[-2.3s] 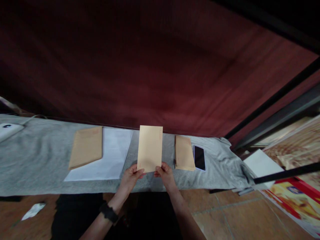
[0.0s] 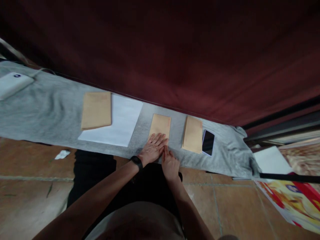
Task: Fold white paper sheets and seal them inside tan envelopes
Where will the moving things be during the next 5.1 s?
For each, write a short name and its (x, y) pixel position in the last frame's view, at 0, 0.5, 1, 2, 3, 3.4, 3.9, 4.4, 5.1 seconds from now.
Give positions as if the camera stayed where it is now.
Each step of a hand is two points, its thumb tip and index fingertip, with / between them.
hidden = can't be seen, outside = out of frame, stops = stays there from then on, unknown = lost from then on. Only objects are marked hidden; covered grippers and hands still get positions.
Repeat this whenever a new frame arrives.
left hand: (163, 148)/(168, 141) (166, 140)/(169, 134) (170, 129)/(171, 122) (154, 149)/(154, 140) (151, 146)/(150, 138) (152, 147)/(150, 141) (152, 146)/(148, 140) (154, 149)/(156, 141) (161, 165)/(166, 153)
right hand: (165, 153)/(166, 147) (165, 153)/(166, 146) (165, 153)/(166, 145) (168, 154)/(168, 150) (166, 151)/(166, 148) (165, 149)/(164, 150) (165, 149)/(163, 151) (162, 145)/(160, 138) (156, 133)/(156, 125)

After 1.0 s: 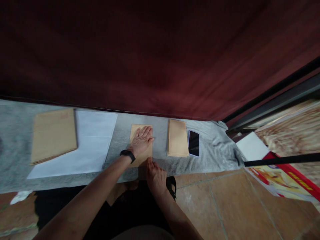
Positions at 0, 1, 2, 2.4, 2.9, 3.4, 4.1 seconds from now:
tan envelope: (142, 144) (142, 144) (139, 149) (138, 149) (138, 149) (135, 149) (135, 149)
left hand: (152, 139)/(153, 130) (136, 166)/(135, 155) (130, 164)/(130, 154) (133, 165)/(131, 157) (133, 163)/(129, 157) (135, 167)/(137, 157) (147, 183)/(150, 167)
right hand: (150, 167)/(150, 158) (153, 168)/(152, 163) (150, 165)/(151, 161) (148, 163)/(149, 164) (148, 163)/(148, 166) (145, 159)/(142, 152) (138, 147)/(136, 137)

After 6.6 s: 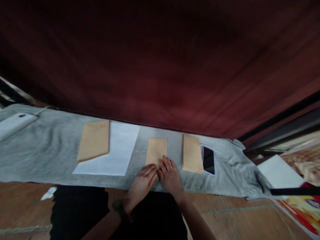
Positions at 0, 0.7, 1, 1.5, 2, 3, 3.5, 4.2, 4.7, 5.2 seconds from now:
tan envelope: (156, 155) (156, 155) (156, 155) (156, 155) (156, 155) (156, 155) (156, 155) (158, 156) (195, 151) (192, 154)
left hand: (156, 176)/(159, 169) (162, 153)/(163, 146) (163, 149)/(162, 142) (164, 155)/(166, 147) (168, 154)/(169, 145) (164, 164)/(168, 156) (152, 177)/(153, 163) (149, 181)/(148, 165) stops
right hand: (160, 171)/(159, 160) (158, 182)/(157, 171) (157, 185)/(156, 172) (158, 187)/(157, 174) (159, 187)/(157, 173) (158, 188)/(157, 176) (165, 187)/(163, 175) (166, 174)/(166, 170) (205, 167)/(205, 167) (203, 168)/(205, 167)

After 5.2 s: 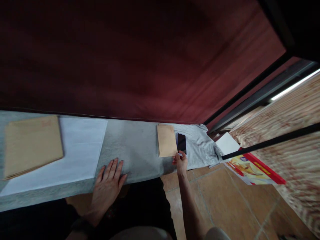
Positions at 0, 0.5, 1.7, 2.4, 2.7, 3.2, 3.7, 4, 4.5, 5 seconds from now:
white paper sheet: hidden hidden hidden (66, 149) (68, 147) (76, 148) (129, 157) (127, 152) stops
left hand: (125, 176)/(123, 161) (121, 175)/(120, 162) (46, 170)/(34, 162) (76, 171)/(71, 157) (80, 166)/(73, 154) (68, 170)/(77, 155) (82, 170)/(85, 158) (114, 172)/(111, 159) (129, 160)/(129, 149) (124, 144)/(121, 135)
right hand: (177, 152)/(179, 152) (157, 162)/(156, 156) (93, 158)/(93, 160) (88, 153)/(91, 159) (82, 154)/(87, 157) (103, 152)/(105, 155) (150, 161)/(150, 163) (148, 157)/(147, 157) (141, 154)/(138, 149) (133, 137)/(133, 130)

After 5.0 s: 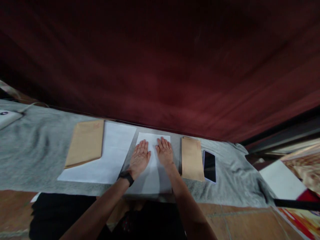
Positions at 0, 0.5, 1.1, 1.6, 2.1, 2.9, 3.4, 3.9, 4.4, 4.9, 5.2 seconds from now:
white paper sheet: (151, 162) (151, 162) (151, 162) (151, 162) (151, 162) (151, 162) (151, 162) (151, 162) (151, 162) (150, 169) (150, 177)
left hand: (149, 153)/(147, 143) (156, 143)/(155, 135) (155, 178)/(154, 164) (149, 193)/(148, 177) (140, 196)/(139, 176) (124, 193)/(136, 180) (152, 169)/(150, 156) (136, 190)/(143, 177) (128, 193)/(142, 180) (129, 193)/(134, 189) (127, 192)/(132, 187)
right hand: (157, 147)/(158, 139) (160, 144)/(162, 137) (161, 144)/(164, 137) (146, 172)/(149, 160) (159, 180)/(165, 167) (151, 195)/(154, 179) (151, 195)/(154, 179) (159, 196)/(156, 181) (162, 196)/(155, 183) (166, 194)/(161, 192) (168, 199)/(167, 206)

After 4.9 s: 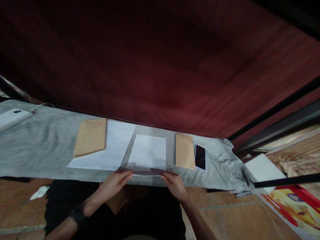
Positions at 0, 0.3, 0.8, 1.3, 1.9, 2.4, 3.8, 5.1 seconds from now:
left hand: (130, 176)/(134, 174) (129, 175)/(133, 172) (135, 159)/(134, 163) (138, 149)/(135, 151) (139, 147)/(136, 149) (152, 150)/(152, 142) (146, 150)/(143, 142) (144, 152)/(140, 143)
right hand: (162, 177)/(158, 176) (164, 179)/(163, 185) (166, 164)/(164, 166) (166, 155)/(168, 156) (158, 152)/(160, 144) (152, 155)/(154, 146) (156, 149)/(161, 143) (158, 152)/(163, 144)

